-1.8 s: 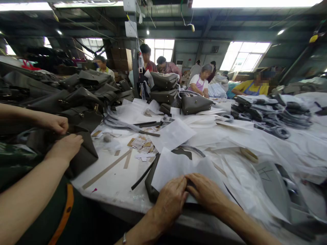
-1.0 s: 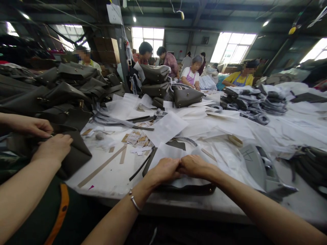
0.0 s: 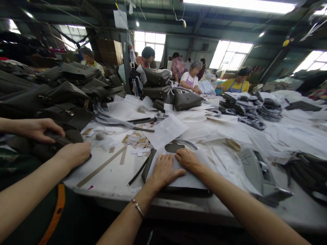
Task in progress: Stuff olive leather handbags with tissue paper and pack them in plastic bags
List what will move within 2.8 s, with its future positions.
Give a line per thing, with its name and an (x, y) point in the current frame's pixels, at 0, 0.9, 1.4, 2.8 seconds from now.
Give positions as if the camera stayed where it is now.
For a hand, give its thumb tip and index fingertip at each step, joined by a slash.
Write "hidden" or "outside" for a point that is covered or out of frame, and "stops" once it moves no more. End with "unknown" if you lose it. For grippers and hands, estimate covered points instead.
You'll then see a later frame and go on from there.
left hand: (183, 169)/(174, 158) (173, 158)/(171, 159) (167, 157)/(169, 157) (185, 186)/(185, 178)
right hand: (175, 154)/(176, 157) (178, 151)/(181, 143) (180, 147)/(177, 157) (176, 162)/(179, 162)

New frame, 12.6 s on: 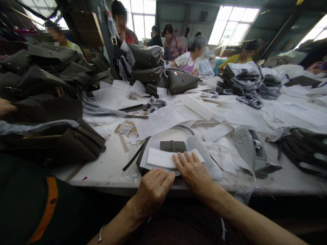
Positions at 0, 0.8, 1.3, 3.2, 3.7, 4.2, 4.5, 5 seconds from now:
olive leather handbag: (173, 157) (173, 159) (174, 157) (177, 160) (174, 160) (178, 163) stops
white foam pad: (174, 159) (173, 161) (172, 159) (177, 162) (176, 162) (180, 161) (178, 159) (177, 162)
white foam stick: hidden hidden hidden hidden hidden (208, 209) (181, 186) (197, 189)
left hand: (171, 179)/(178, 175) (176, 176)/(180, 165) (175, 170)/(181, 163) (179, 175)/(187, 166) (177, 182)/(186, 166) (178, 168)/(184, 165) (179, 169)/(186, 165) (178, 174)/(186, 165)

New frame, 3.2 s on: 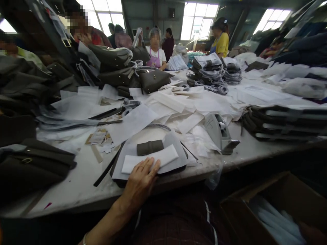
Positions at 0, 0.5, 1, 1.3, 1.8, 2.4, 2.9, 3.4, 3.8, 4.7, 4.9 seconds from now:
olive leather handbag: (150, 159) (148, 159) (150, 162) (149, 162) (148, 161) (149, 160) (149, 159) (147, 160) (141, 161) (138, 159) (137, 159)
white tissue sheet: (151, 157) (149, 156) (152, 155) (149, 155) (150, 158) (150, 158) (149, 156) (147, 156) (142, 157) (137, 154) (136, 155)
white foam pad: (150, 161) (150, 161) (152, 159) (150, 158) (150, 161) (150, 161) (150, 159) (147, 159) (140, 160) (133, 158) (132, 158)
white foam stick: hidden hidden (169, 189) (149, 178) (160, 179) (153, 175) (149, 172) stops
left hand: (153, 173)/(159, 162) (153, 180)/(159, 162) (150, 166)/(157, 162) (150, 168)/(157, 161) (153, 172)/(159, 161) (158, 174)/(162, 161) (156, 170)/(161, 159) (153, 169)/(158, 160) (148, 171)/(154, 162) (144, 169)/(149, 159) (144, 169)/(149, 158)

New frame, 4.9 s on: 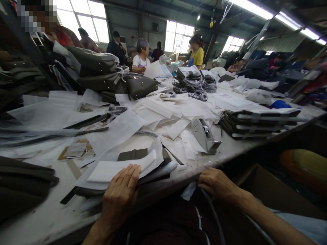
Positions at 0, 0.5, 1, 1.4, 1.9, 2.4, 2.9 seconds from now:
white foam pad: (123, 169) (122, 169) (120, 166) (127, 170) (127, 173) (127, 171) (112, 171)
translucent plastic strip: hidden hidden outside (159, 169) (160, 184) (160, 182) (135, 183)
left hand: (136, 180)/(141, 167) (132, 181)/(140, 167) (130, 180)/(137, 164) (138, 181)/(144, 171) (137, 185)/(145, 172) (141, 185)/(153, 174) (118, 187)/(131, 178)
right hand: (197, 180)/(201, 183) (179, 166)/(180, 169) outside/(151, 240) (148, 136)/(152, 127) (142, 130)/(144, 123) (145, 139)/(143, 136) (163, 141)/(163, 139)

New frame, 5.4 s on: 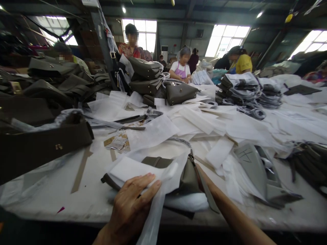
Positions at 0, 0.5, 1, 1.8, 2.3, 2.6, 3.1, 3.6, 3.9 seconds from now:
olive leather handbag: (154, 178) (153, 188) (156, 184) (161, 187) (160, 182) stops
white tissue sheet: (153, 170) (153, 179) (154, 180) (161, 182) (160, 177) (160, 177) (162, 178) stops
white foam pad: (144, 174) (147, 182) (151, 183) (159, 188) (158, 181) (158, 182) stops
translucent plastic strip: (159, 199) (172, 219) (182, 194) (189, 187) (186, 185) (185, 184) (186, 187) (186, 192) (188, 192)
left hand: (145, 194)/(157, 186) (154, 200)/(167, 194) (162, 204)/(175, 194) (171, 208)/(183, 202) (180, 215)/(183, 206) (176, 209)/(183, 206) (182, 213)/(187, 213) (185, 211)/(186, 208) (186, 211)/(187, 208)

